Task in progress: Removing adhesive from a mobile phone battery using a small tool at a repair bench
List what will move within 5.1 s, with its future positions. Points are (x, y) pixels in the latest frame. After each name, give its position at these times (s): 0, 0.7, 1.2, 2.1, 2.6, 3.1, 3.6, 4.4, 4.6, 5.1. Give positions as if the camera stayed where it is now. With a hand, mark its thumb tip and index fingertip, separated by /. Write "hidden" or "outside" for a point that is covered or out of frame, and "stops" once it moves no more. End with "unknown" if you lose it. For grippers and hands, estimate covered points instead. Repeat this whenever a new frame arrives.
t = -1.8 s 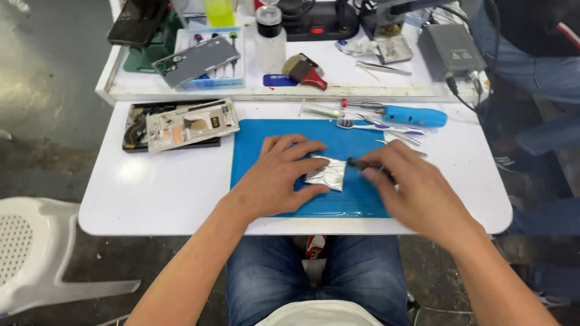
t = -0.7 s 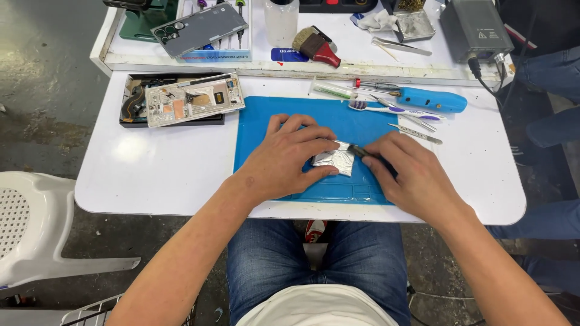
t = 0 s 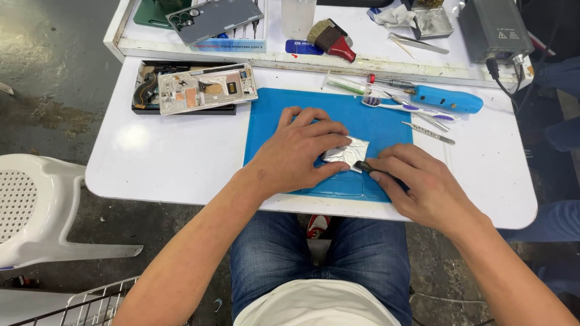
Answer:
silver phone battery: (346, 153) (347, 153) (346, 153) (338, 137) (343, 141) stops
black-handled scraper tool: (381, 175) (374, 173) (375, 177) (397, 160) (382, 144) (377, 157) (377, 145) (377, 153) (368, 162) (370, 159)
left hand: (346, 166)/(348, 145) (346, 166)/(348, 146) (344, 167)/(347, 148) (342, 154)/(336, 114) (337, 147)/(342, 134) (339, 154)/(341, 136) (339, 154)/(339, 130) (338, 157)/(335, 134) stops
right hand: (373, 171)/(367, 167) (369, 173)/(361, 172) (368, 177)/(362, 172) (386, 158)/(386, 145) (376, 142)/(370, 133) (368, 156)/(362, 152) (369, 143)/(366, 139) (366, 150)/(367, 147) (359, 163)/(356, 161) (362, 161)/(357, 153)

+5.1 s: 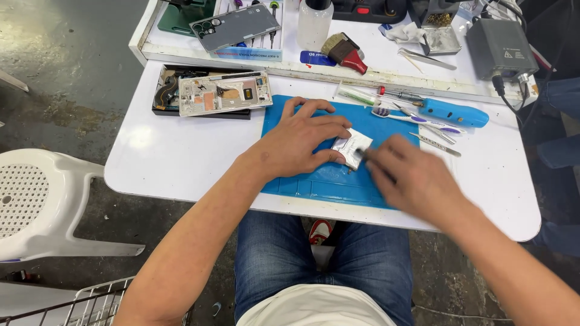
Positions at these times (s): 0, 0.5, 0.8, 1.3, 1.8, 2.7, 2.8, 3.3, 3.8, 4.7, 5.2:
silver phone battery: (352, 149) (353, 149) (352, 148) (353, 147) (351, 147) (350, 148) (350, 147) (350, 148) (360, 146) (375, 158) (370, 149)
black-handled scraper tool: (380, 166) (378, 169) (377, 177) (389, 150) (381, 154) (379, 145) (373, 159) (378, 147) (439, 154) (433, 154) (408, 162)
left hand: (348, 162)/(347, 140) (349, 162)/(346, 141) (348, 161)/(347, 140) (343, 156)/(357, 115) (341, 158)/(354, 120) (341, 158)/(354, 114) (341, 158)/(353, 114) (341, 158)/(355, 113) (361, 164)/(363, 111) (363, 173)/(378, 138) (384, 197)/(383, 170)
right hand: (372, 167)/(367, 160) (370, 167)/(366, 162) (368, 176)/(362, 171) (378, 145)/(374, 139) (374, 153)/(368, 150) (370, 141)/(367, 141) (364, 158)/(358, 159) (367, 145)/(365, 147) (429, 152)/(421, 140) (419, 148)/(414, 137) (395, 156)/(390, 149)

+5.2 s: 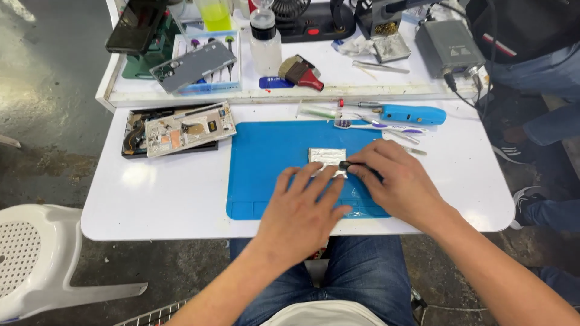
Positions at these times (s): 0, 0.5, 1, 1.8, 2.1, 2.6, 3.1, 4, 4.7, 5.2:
silver phone battery: (327, 163) (324, 164) (323, 164) (323, 164) (322, 164) (319, 165) (317, 165) (321, 165) (334, 173) (323, 173)
black-handled scraper tool: (367, 170) (363, 156) (361, 162) (351, 157) (347, 156) (338, 162) (329, 170) (363, 172) (391, 158) (360, 157)
left hand: (346, 208)/(343, 182) (359, 219)/(339, 178) (359, 218)/(339, 177) (352, 214)/(336, 179) (344, 213)/(337, 181) (343, 215)/(333, 191) (343, 216)/(328, 200) (316, 200)/(319, 182) (329, 196)/(338, 143) (319, 189)/(326, 180)
right hand: (354, 166)/(349, 160) (349, 151)/(350, 146) (348, 157)/(349, 154) (339, 150)/(344, 152) (335, 150)/(339, 151) (328, 157)/(334, 159) (321, 166)/(325, 169) (346, 170)/(344, 171) (381, 151)/(377, 145) (347, 153)/(343, 148)

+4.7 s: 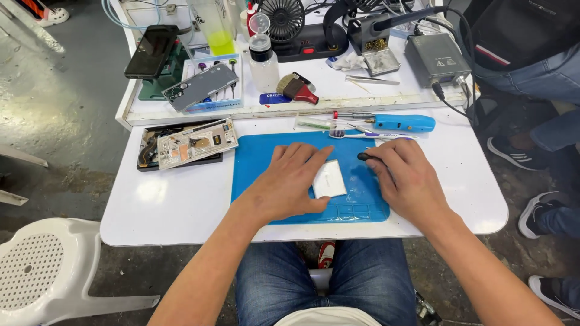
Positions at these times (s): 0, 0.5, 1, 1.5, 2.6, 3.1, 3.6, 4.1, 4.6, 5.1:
silver phone battery: (328, 179) (318, 180) (317, 179) (314, 178) (320, 178) (319, 179) (318, 180) (317, 179) (320, 179) (339, 159)
black-handled scraper tool: (382, 164) (350, 164) (341, 168) (339, 189) (369, 172) (348, 173) (344, 188) (343, 168) (366, 169) (383, 162)
left hand: (324, 201)/(331, 151) (314, 194)/(322, 186) (312, 193)/(318, 187) (312, 191)/(315, 187) (332, 192)/(330, 173) (313, 195)/(322, 164) (313, 196)/(322, 165) (304, 194)/(313, 147) (324, 196)/(301, 163) (331, 159)/(325, 155)
right hand: (371, 158)/(367, 152) (340, 160)/(336, 156) (335, 163)/(335, 165) (339, 186)/(338, 191) (361, 172)/(358, 168) (342, 170)/(337, 167) (340, 185)/(338, 191) (338, 165)/(335, 168) (360, 163)/(355, 163) (359, 161)/(354, 149)

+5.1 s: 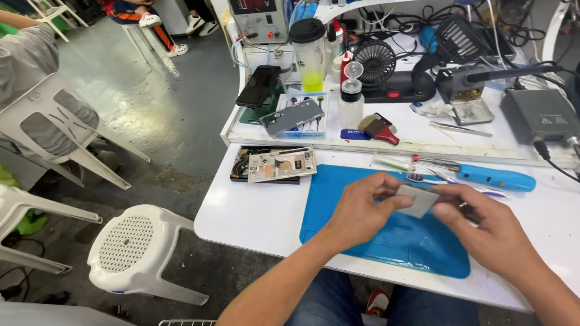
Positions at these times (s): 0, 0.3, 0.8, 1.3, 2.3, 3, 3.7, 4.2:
silver phone battery: (416, 200) (419, 145) (412, 151) (409, 162) (393, 154) (386, 197) stops
black-handled scraper tool: (468, 211) (454, 192) (454, 192) (454, 192) (454, 192) (454, 192) (454, 192) hidden
silver metal tweezers: (462, 129) (462, 129) (462, 129) (462, 129) (462, 129) (462, 129) (443, 120) (441, 195)
left hand: (410, 198)/(402, 194) (411, 154)/(402, 143) (403, 157)/(402, 150) (415, 181)/(413, 152) (408, 169)/(403, 130) (391, 221)/(399, 189) (387, 220)/(393, 189) (388, 216)/(399, 189)
right hand: (437, 206)/(432, 193) (423, 151)/(426, 151) (419, 155)/(417, 151) (425, 158)/(417, 144) (424, 157)/(420, 144) (458, 172)/(461, 171) (449, 120)/(443, 113) (430, 196)/(425, 182)

